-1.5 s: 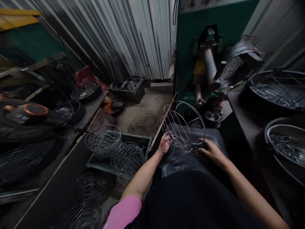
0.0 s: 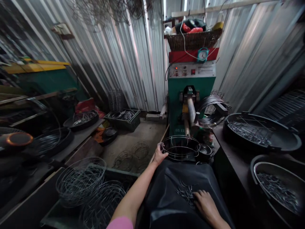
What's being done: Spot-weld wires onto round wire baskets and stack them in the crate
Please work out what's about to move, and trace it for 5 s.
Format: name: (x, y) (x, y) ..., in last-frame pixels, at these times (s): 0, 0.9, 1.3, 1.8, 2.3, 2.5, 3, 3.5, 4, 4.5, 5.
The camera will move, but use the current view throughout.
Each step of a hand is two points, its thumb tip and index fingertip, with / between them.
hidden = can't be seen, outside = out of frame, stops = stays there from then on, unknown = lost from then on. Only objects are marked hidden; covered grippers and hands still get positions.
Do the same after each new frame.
round wire basket: (181, 148) (181, 146) (186, 147) (186, 151) (184, 144) (184, 143) (184, 140) (183, 138) (183, 136) (182, 137) (180, 136)
handful of small bent wire pieces: (194, 197) (193, 197) (193, 196) (193, 196) (193, 194) (194, 195) (191, 189) (187, 191) (183, 187) (189, 189) (196, 191)
left hand: (168, 153)/(163, 144) (173, 152)/(167, 150) (174, 152)/(170, 152) (173, 151)/(170, 154) (173, 145)/(169, 146) (173, 145)/(168, 145) (172, 139)/(169, 143) (172, 137)/(169, 143) (172, 137)/(170, 143) (172, 136)/(169, 142) (170, 135)/(167, 139)
right hand: (197, 201)/(192, 194) (196, 198)/(192, 193) (195, 198)/(192, 193) (196, 198)/(192, 193) (197, 197)/(194, 197) (198, 196)/(195, 196) (193, 193)/(194, 189) (187, 195)/(187, 193) (185, 193)/(183, 194) unknown

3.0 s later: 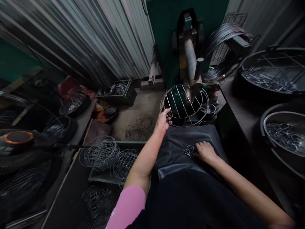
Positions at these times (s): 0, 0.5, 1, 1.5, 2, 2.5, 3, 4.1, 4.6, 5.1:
round wire basket: (184, 105) (183, 103) (183, 101) (182, 103) (180, 102) (181, 103) (181, 104) (181, 106) (180, 104) (178, 101)
handful of small bent wire pieces: (195, 149) (191, 150) (188, 148) (193, 149) (200, 150) (202, 149) (190, 150) (208, 149) (207, 147) (210, 141)
left hand: (170, 107)/(167, 112) (169, 105)/(167, 112) (170, 105)/(168, 112) (170, 104)/(167, 111) (167, 102)/(165, 108) (169, 102)/(166, 108) (169, 104)/(166, 109) (169, 107)/(165, 112) (167, 104)/(163, 109) (166, 102)/(162, 108)
right hand: (196, 152)/(198, 148) (192, 153)/(192, 152) (190, 152)/(188, 152) unknown

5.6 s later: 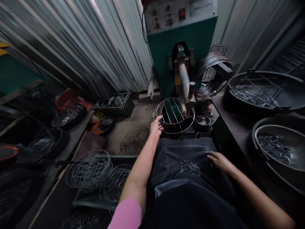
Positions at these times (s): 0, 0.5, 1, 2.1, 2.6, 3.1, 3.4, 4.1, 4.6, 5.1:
handful of small bent wire pieces: (208, 155) (210, 151) (207, 151) (204, 148) (199, 127) (190, 123) (190, 122) (190, 118) stops
right hand: (207, 155)/(205, 157) (211, 155)/(209, 155) (207, 155)/(206, 156) (204, 149)/(204, 151) (201, 127)/(199, 126) (188, 125)/(188, 125) (188, 123)/(188, 125) (188, 120)/(188, 121) stops

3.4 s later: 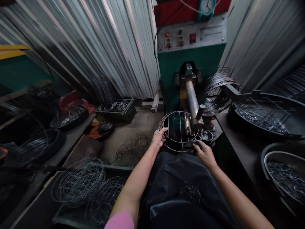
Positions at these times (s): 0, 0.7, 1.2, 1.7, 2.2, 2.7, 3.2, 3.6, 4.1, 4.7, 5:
handful of small bent wire pieces: (194, 141) (195, 137) (195, 137) (195, 136) (208, 170) (214, 169) (211, 168) (205, 170) (206, 156) (194, 139) (194, 140)
right hand: (192, 143)/(191, 143) (193, 139)/(192, 140) (194, 139)/(193, 140) (194, 139)/(193, 138) (210, 169)/(207, 165) (213, 172)/(213, 169) (210, 169)/(209, 166) (205, 173)/(205, 171) (210, 155)/(208, 152) (192, 141)/(191, 141) (193, 142)/(191, 142)

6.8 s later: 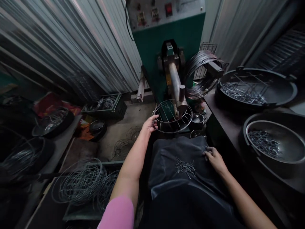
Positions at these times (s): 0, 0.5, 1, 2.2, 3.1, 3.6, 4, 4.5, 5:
handful of small bent wire pieces: (206, 149) (197, 143) (184, 126) (198, 138) (199, 148) (189, 128) (183, 126) (183, 125) (184, 122)
right hand: (205, 151)/(205, 149) (197, 144)/(196, 144) (182, 128)/(182, 128) (198, 137)/(196, 136) (198, 149)/(200, 150) (189, 130)/(188, 128) (182, 128)/(181, 128) (182, 127)/(181, 127) (182, 123)/(182, 124)

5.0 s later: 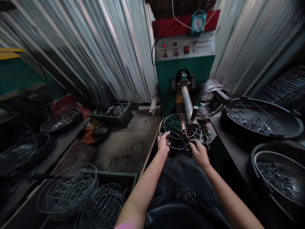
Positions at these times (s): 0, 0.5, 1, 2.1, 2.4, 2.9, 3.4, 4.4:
handful of small bent wire pieces: (191, 141) (198, 147) (204, 177) (185, 145) (192, 142) (190, 143) (190, 141) (206, 176)
left hand: (170, 130)/(164, 134) (170, 131)/(163, 135) (163, 133)/(162, 137) (168, 134)/(162, 135) (169, 134)/(162, 135) (171, 136)/(164, 137) (172, 134)/(164, 136) (167, 126)/(162, 129)
right hand: (189, 142)/(188, 142) (198, 147)/(196, 145) (206, 181)/(201, 176) (183, 145)/(182, 145) (191, 143)/(190, 143) (189, 144)/(188, 145) (189, 141)/(189, 142) (207, 178)/(205, 174)

